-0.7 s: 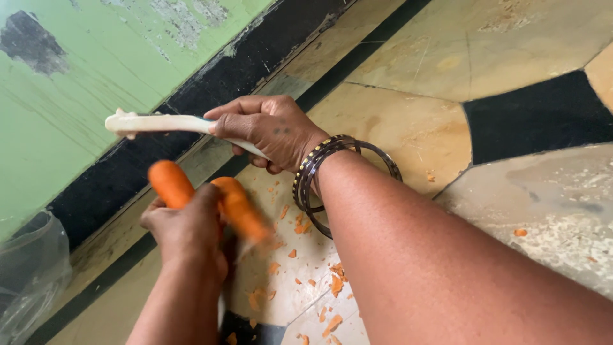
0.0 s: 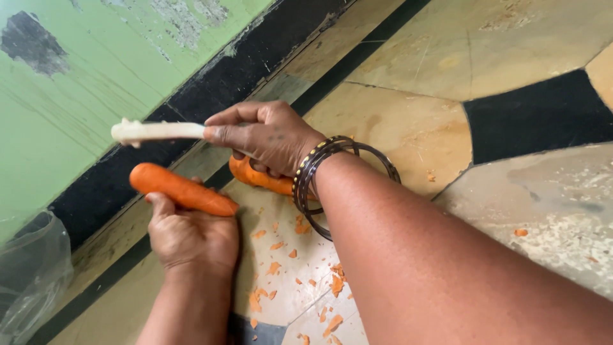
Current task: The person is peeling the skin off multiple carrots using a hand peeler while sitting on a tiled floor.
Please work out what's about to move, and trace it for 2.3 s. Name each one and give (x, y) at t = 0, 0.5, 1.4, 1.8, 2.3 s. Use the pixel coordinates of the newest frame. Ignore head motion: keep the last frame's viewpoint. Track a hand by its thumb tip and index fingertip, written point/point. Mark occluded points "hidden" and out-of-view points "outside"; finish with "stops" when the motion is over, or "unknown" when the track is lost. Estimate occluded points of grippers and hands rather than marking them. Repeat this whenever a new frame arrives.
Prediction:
white hand peeler: (190, 131) (176, 150) (183, 155) (198, 174) (180, 159)
orange carrot: (182, 190) (163, 175) (186, 192) (159, 212) (163, 212)
left hand: (144, 198)/(165, 175) (141, 182)/(146, 170) (144, 192)/(161, 170) (122, 220)/(145, 194) (112, 227)/(145, 182)
right hand: (208, 136)/(209, 130) (195, 156)/(194, 143) (204, 162)/(196, 141) (216, 172)/(216, 158) (189, 158)/(189, 164)

